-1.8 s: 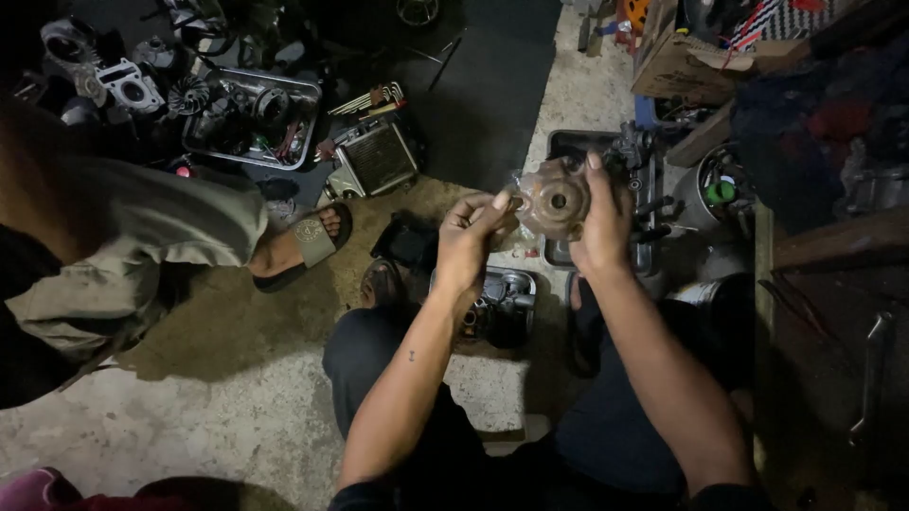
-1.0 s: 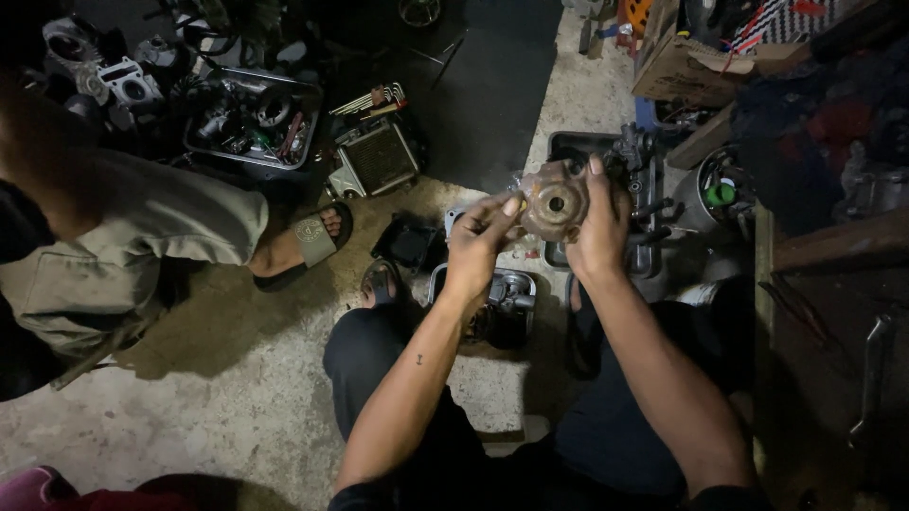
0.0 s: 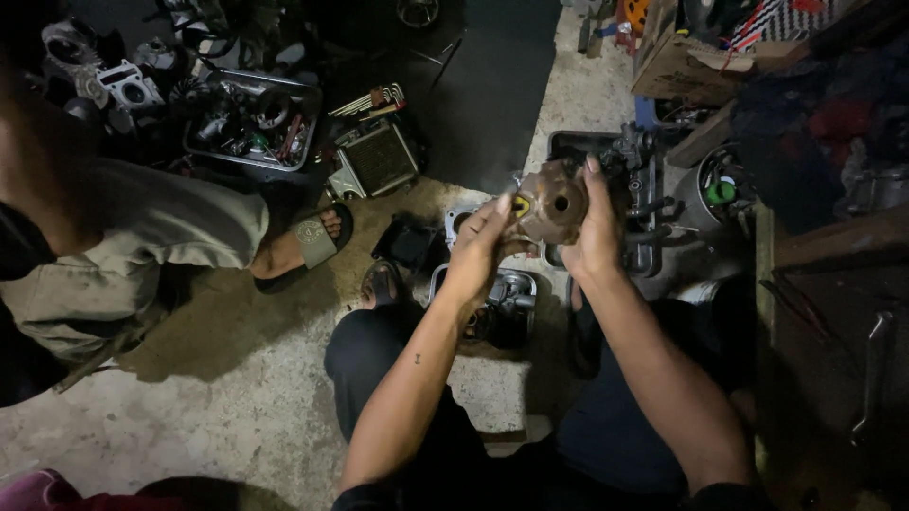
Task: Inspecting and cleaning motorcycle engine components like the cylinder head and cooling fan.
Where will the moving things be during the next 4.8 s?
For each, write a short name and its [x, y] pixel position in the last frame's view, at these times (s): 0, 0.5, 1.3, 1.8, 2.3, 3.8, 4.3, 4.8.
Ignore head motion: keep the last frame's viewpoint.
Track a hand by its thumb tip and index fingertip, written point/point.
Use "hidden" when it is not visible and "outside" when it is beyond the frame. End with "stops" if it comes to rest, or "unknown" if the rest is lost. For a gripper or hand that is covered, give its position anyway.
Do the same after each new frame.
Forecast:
brown metal variator ramp plate: [554, 203] [556, 209] [516, 209] [494, 200] [492, 198] [478, 190] stops
small yellow slide piece: hidden hidden [562, 203] [560, 195] [551, 195] [536, 196] [524, 198] [522, 198]
left hand: [506, 201]/[525, 203] [515, 209]/[528, 211] [496, 192]/[505, 193] [470, 183]/[474, 189] [465, 183]/[470, 189] [448, 174]/[458, 180] [460, 180]/[465, 182] [456, 179]/[464, 180]
right hand: [590, 167]/[575, 178] [580, 167]/[574, 177] [549, 171]/[533, 166] [570, 167]/[541, 182] [555, 181]/[534, 178] [546, 193]/[537, 174] [533, 202]/[525, 182] [533, 205]/[524, 188]

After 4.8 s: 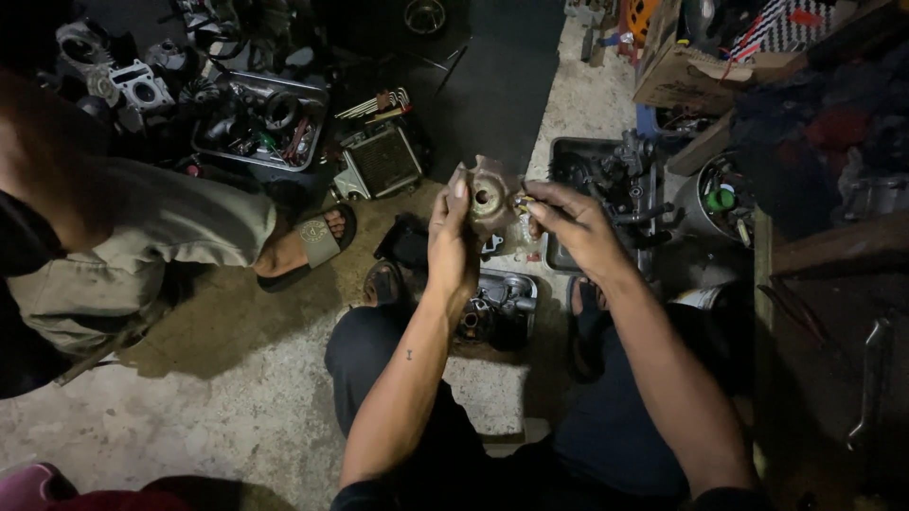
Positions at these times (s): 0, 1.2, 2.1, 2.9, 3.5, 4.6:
small yellow slide piece: [524, 202] [527, 196] [530, 191] [531, 187] [537, 185] [522, 209]
left hand: [459, 182]/[466, 183] [454, 176]/[465, 182] [425, 178]/[455, 169] [453, 187]/[460, 171] [459, 185]/[465, 166] [447, 181]/[451, 175]
right hand: [534, 208]/[526, 192] [534, 198]/[529, 194] [541, 192]/[541, 184] [528, 193]/[539, 190] [535, 190]/[549, 194] [517, 210]/[523, 214]

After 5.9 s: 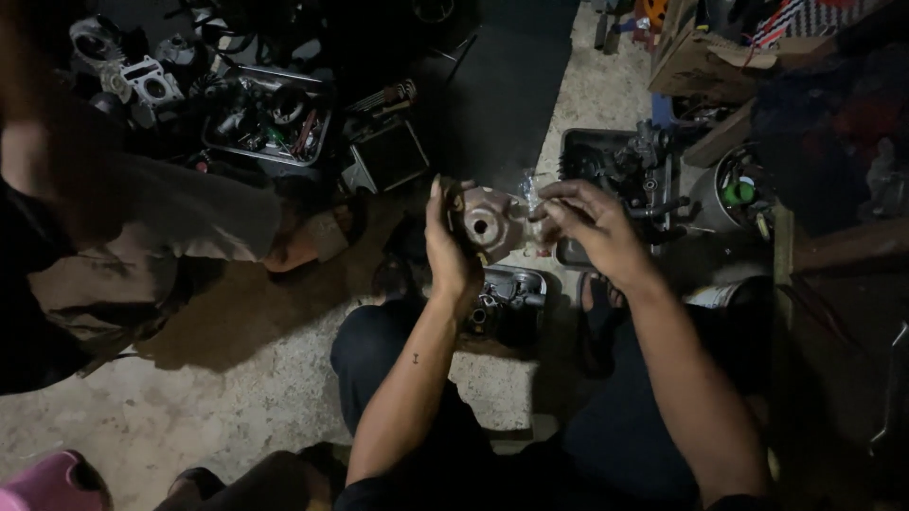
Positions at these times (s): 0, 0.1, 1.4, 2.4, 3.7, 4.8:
small yellow slide piece: [459, 203] [460, 203] [460, 204] [463, 201] [473, 190] [476, 195]
small yellow slide piece: [484, 258] [486, 260] [480, 262] [477, 260] [464, 250] hidden
left hand: [432, 186]/[463, 182] [434, 185]/[468, 183] [450, 179]/[446, 169] [415, 188]/[475, 181] [416, 190]/[465, 180] [408, 186]/[462, 181]
right hand: [552, 206]/[541, 191] [548, 209]/[543, 195] [532, 219]/[528, 201] [535, 209]/[524, 212] [522, 213]/[516, 238] [512, 231]/[523, 196]

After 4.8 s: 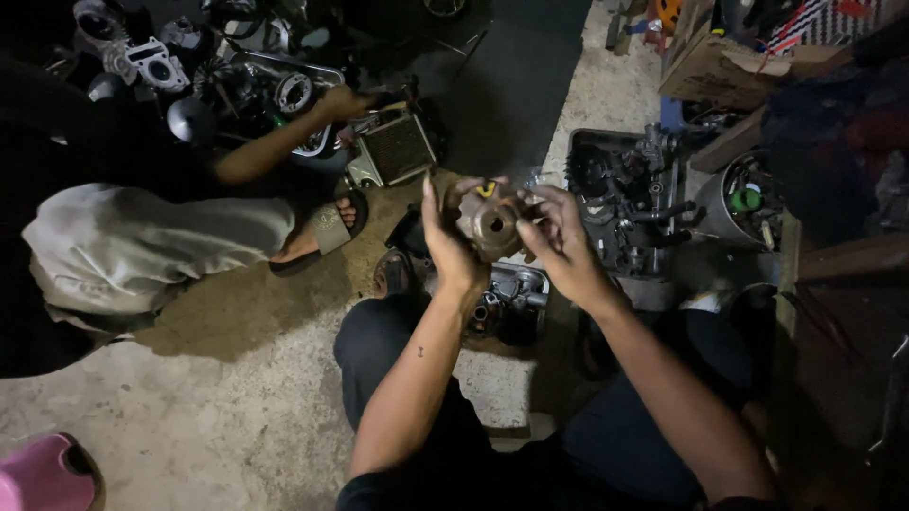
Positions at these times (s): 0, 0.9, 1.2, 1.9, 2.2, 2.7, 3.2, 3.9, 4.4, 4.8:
brown metal variator ramp plate: [496, 223] [510, 231] [518, 235] [541, 230] [563, 226] [565, 223] [568, 223] [565, 228] [567, 227] [544, 241]
small yellow slide piece: [486, 189] hidden hidden hidden hidden hidden [567, 192] [562, 198] [563, 199] [536, 213]
small yellow slide piece: hidden hidden hidden [527, 251] [542, 246] [541, 244] [547, 244] [545, 251] [547, 251] [526, 264]
left hand: [418, 179]/[472, 175] [475, 186]/[517, 171] [490, 186]/[518, 174] [491, 191]/[500, 184] [507, 282]/[496, 270] [509, 324]/[500, 318] [501, 326]/[496, 324] [496, 316]/[466, 305] [496, 308]/[470, 300] [496, 312]/[487, 291]
right hand: [522, 227]/[534, 192] [502, 267]/[518, 190] [501, 277]/[520, 198] [517, 278]/[542, 196] [536, 263]/[567, 192] [541, 265]/[571, 190] [545, 263]/[576, 191] [548, 267]/[573, 194] [549, 266]/[575, 196] [528, 279]/[544, 206]

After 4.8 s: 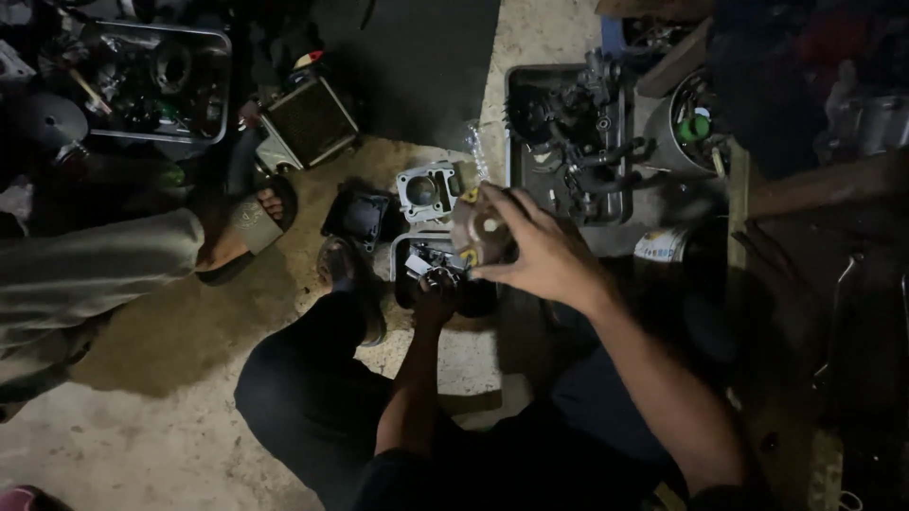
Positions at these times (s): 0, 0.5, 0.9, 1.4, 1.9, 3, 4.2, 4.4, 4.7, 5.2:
brown metal variator ramp plate: [484, 227] [478, 249] [478, 247] [473, 248] [478, 253] [482, 255] [499, 235] [504, 231] [518, 226] [492, 201]
silver variator pulley with rollers: [438, 284] [438, 284] [441, 284] [439, 285] [441, 281] [443, 280] [464, 255] [465, 259] [455, 259] [436, 253]
small yellow slide piece: [470, 196] [461, 220] [464, 218] [458, 220] [460, 227] [466, 227] [487, 207] [491, 202] [502, 191] hidden
small yellow slide piece: [469, 255] [468, 277] [470, 275] [466, 276] [469, 282] [476, 282] [490, 263] [490, 258] [502, 253] [473, 223]
left hand: [457, 287]/[445, 267] [461, 282]/[426, 271] [459, 289]/[425, 271] [462, 295]/[426, 271] [462, 284]/[440, 273] [458, 268]/[432, 261] [495, 268]/[455, 214] [493, 281]/[466, 207] [488, 289]/[464, 190] [469, 287]/[442, 174]
right hand: [473, 272]/[479, 186] [481, 287]/[472, 212] [484, 283]/[478, 210] [482, 281]/[471, 211] [485, 294]/[470, 220] [487, 288]/[477, 215] [502, 271]/[500, 196] [506, 271]/[504, 191] [510, 270]/[516, 181] [476, 254]/[484, 160]

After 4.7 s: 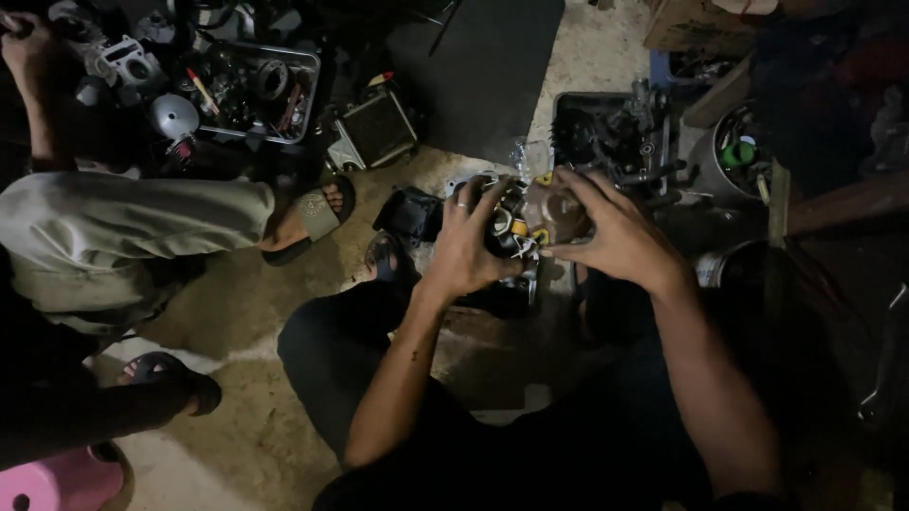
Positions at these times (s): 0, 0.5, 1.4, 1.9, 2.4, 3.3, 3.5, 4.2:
brown metal variator ramp plate: [557, 212] [535, 186] [506, 175] [502, 178] [513, 173] [508, 159] [498, 172] [505, 188]
silver variator pulley with rollers: [500, 223] [490, 212] [468, 195] [472, 194] [475, 192] [483, 193] stops
small yellow slide piece: [544, 179] hidden hidden hidden hidden [503, 119] [484, 132] [488, 151]
small yellow slide piece: [540, 236] [516, 205] [497, 199] [494, 204] [502, 201] [486, 189] [477, 206] [485, 221]
left hand: [524, 272]/[509, 179] [507, 265]/[492, 161] [509, 238]/[424, 135] [404, 187]/[441, 166] [400, 174]/[460, 157] [421, 172]/[462, 160] [429, 179]/[465, 162] [427, 181]/[462, 163]
right hand: [546, 252]/[557, 171] [516, 231]/[530, 151] [492, 215]/[503, 140] [482, 228]/[500, 140] [495, 229]/[514, 132] [478, 217]/[509, 119] [478, 227]/[498, 122] [487, 243]/[501, 142]

